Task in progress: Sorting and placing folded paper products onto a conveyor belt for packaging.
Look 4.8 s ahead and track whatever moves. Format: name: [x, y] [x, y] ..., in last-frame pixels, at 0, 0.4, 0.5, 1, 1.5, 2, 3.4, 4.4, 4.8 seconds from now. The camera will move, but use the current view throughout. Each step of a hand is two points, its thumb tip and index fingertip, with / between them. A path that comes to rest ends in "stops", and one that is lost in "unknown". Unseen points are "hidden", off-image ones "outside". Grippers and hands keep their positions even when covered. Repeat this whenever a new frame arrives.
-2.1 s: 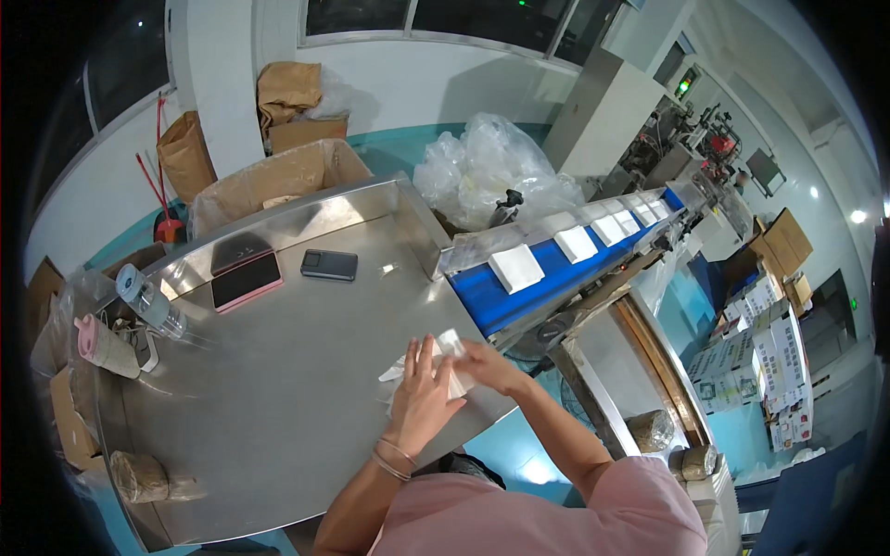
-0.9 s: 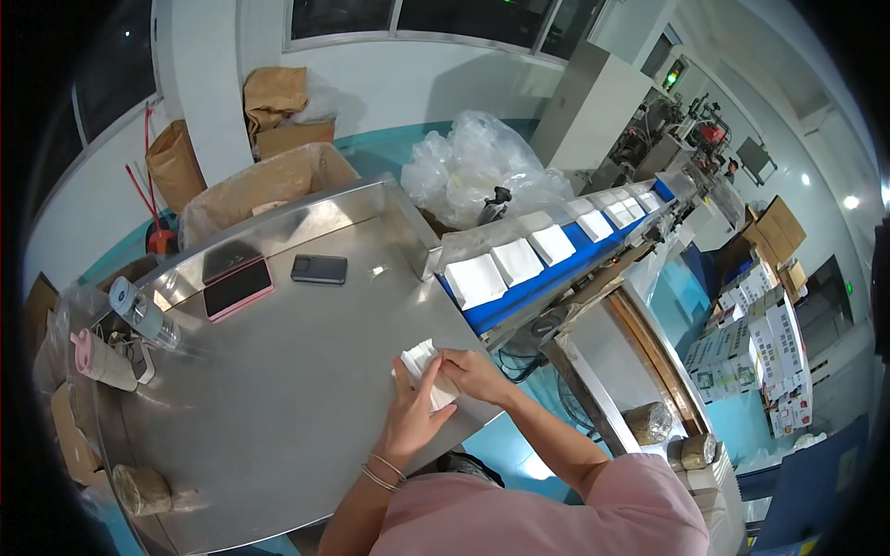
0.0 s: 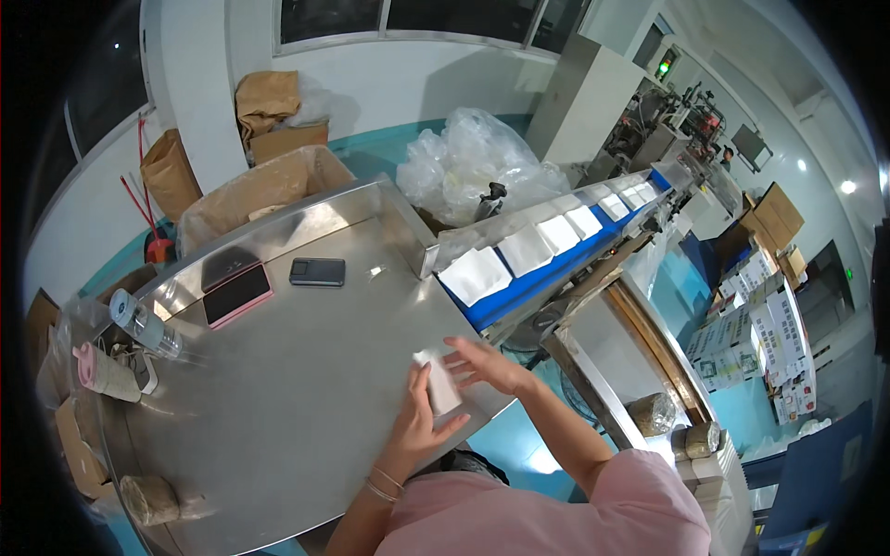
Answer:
stack of white folded napkins: [438, 382] [463, 303] [466, 290] [466, 290] [466, 290] [466, 290] hidden hidden hidden
loose white napkin: hidden hidden hidden hidden hidden [594, 238] [661, 373] hidden hidden
left hand: [470, 418]/[433, 366] [455, 422]/[425, 375] [449, 420]/[421, 375] [434, 388]/[418, 364] [441, 386]/[432, 370] [438, 385]/[427, 373] [458, 402]/[460, 387] outside outside
right hand: [464, 345]/[458, 342] [477, 324]/[478, 315] [474, 322]/[484, 313] [587, 245]/[585, 236] [603, 230]/[599, 227] [591, 233]/[597, 225] [654, 368]/[665, 366] unknown

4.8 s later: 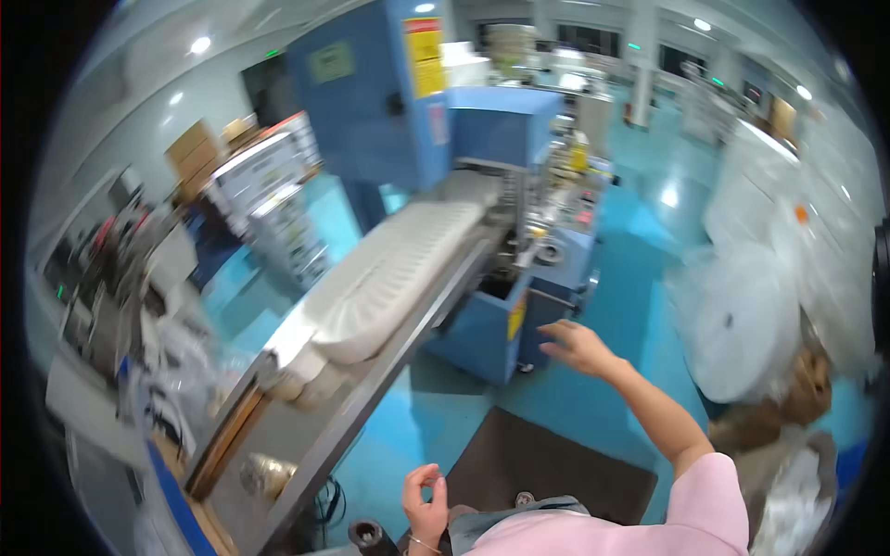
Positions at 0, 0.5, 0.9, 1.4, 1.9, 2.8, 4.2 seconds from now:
tape-wrapped cylindrical weight: [268, 477] [268, 477] [277, 460] [310, 406] [314, 399] [302, 411] [280, 424]
single white folded napkin: hidden hidden [333, 361] [335, 364] [339, 357] [320, 377] [315, 381]
left hand: [442, 484]/[436, 472] [284, 513]/[258, 500] [290, 473]/[265, 445] [330, 418]/[304, 387] [335, 411]/[310, 382] [328, 425]/[300, 397] [310, 441]/[279, 415]
right hand: [548, 352]/[547, 332] [322, 349]/[327, 327] [350, 379]/[345, 359] [359, 372]/[354, 358] [358, 375]/[359, 371] [343, 381]/[353, 381] [332, 384]/[328, 380]

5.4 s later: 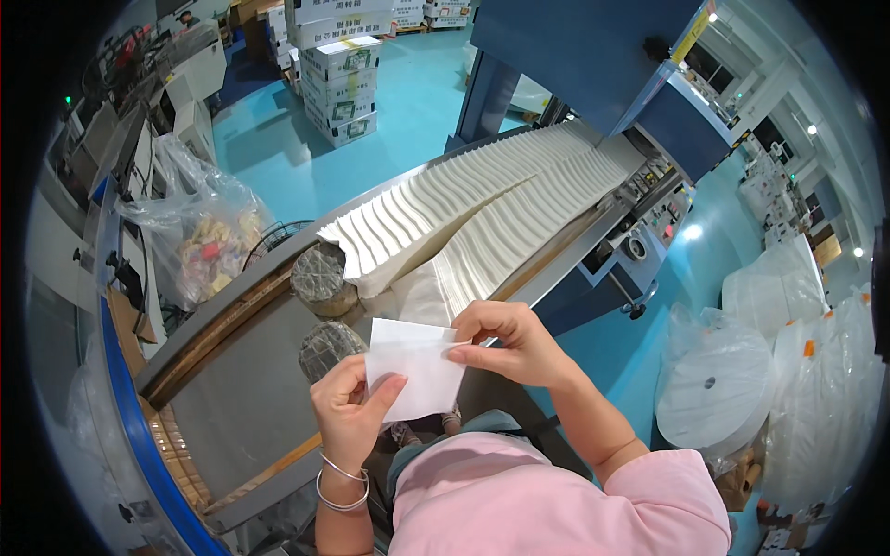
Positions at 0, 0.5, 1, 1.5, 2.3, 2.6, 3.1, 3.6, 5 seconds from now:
tape-wrapped cylindrical weight: [332, 354] [332, 354] [332, 354] [332, 354] [437, 296] [449, 292] [466, 275] hidden [471, 294]
single white folded napkin: [414, 368] [394, 325] [403, 304] hidden hidden hidden hidden hidden hidden
left hand: [402, 377]/[391, 371] [379, 324]/[368, 304] [412, 321]/[403, 306] [430, 295]/[440, 277] [444, 335]/[425, 274] [449, 326]/[438, 261] [483, 300]/[471, 242] [508, 289]/[507, 237] [545, 237]/[539, 195]
right hand: [459, 360]/[465, 354] [439, 348]/[430, 338] [435, 337]/[433, 331] [457, 314]/[457, 285] [486, 294]/[486, 273] [567, 216]/[568, 213] [562, 204]/[562, 204] [561, 204]/[563, 202] [554, 213]/[553, 210]

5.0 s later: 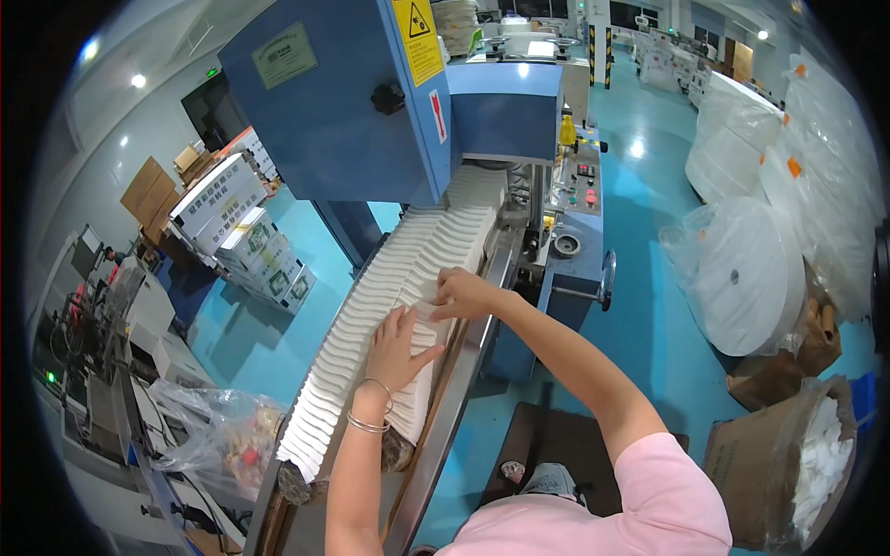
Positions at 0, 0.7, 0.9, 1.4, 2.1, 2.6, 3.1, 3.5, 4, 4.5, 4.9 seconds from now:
stack of white folded napkins: [423, 313] [423, 313] [425, 308] [417, 314] [349, 472] [328, 514] [325, 529] [348, 532] stops
left hand: [443, 346]/[418, 311] [447, 347]/[426, 311] [445, 347]/[430, 319] [444, 350]/[432, 330] [315, 509]/[329, 410] [385, 517]/[302, 450] [381, 526]/[299, 482] [402, 545]/[378, 532] [399, 538]/[375, 530] stops
right hand: [444, 313]/[445, 307] [448, 311]/[445, 306] [446, 315]/[449, 307] [445, 322]/[448, 307] [408, 427]/[397, 398] [404, 475]/[375, 454] [427, 528]/[412, 534] [430, 524]/[419, 500] [437, 520]/[430, 527] [454, 531]/[432, 533] [451, 530]/[432, 533]

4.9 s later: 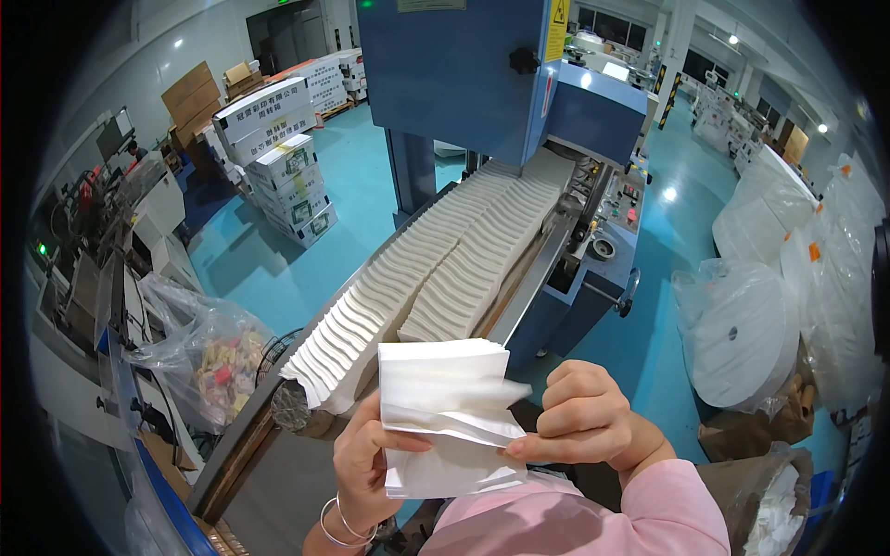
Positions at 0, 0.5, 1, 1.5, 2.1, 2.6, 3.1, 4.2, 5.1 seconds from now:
stack of white folded napkins: [448, 418] [453, 416] [464, 418] [472, 438] [475, 443] [467, 432] stops
left hand: [447, 459]/[427, 441] [444, 449]/[414, 438] [451, 449]/[421, 434] [448, 471]/[382, 420] [463, 483]/[428, 458] [457, 474]/[420, 454] [445, 464]/[410, 448] [435, 457]/[401, 448] [443, 463]/[404, 447]
right hand: [529, 447]/[518, 445] [524, 473]/[524, 462] [510, 433]/[507, 429] [500, 472]/[484, 438] [513, 410]/[519, 387] [515, 416]/[518, 405] [501, 409]/[506, 372] [526, 466]/[537, 456] [521, 452]/[522, 443]

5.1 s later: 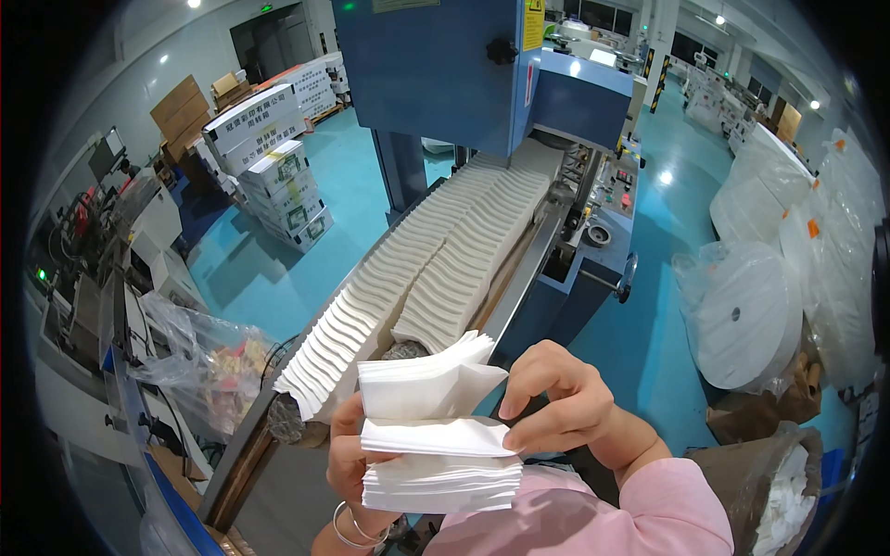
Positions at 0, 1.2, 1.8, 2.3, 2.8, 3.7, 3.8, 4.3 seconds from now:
stack of white folded napkins: [434, 424] [434, 438] [338, 440] [257, 531] outside [182, 525] stops
left hand: [435, 460]/[395, 446] [433, 463]/[396, 453] [378, 424]/[347, 409] [302, 534]/[248, 510] outside [323, 372]/[298, 375] [320, 376]/[291, 377] [291, 397]/[248, 407]
right hand: [512, 445]/[511, 437] [511, 440]/[516, 425] [490, 452]/[473, 310] [358, 498]/[315, 438] [415, 439]/[382, 418] [437, 210]/[443, 213] [439, 198]/[441, 196] [409, 223]/[408, 209]

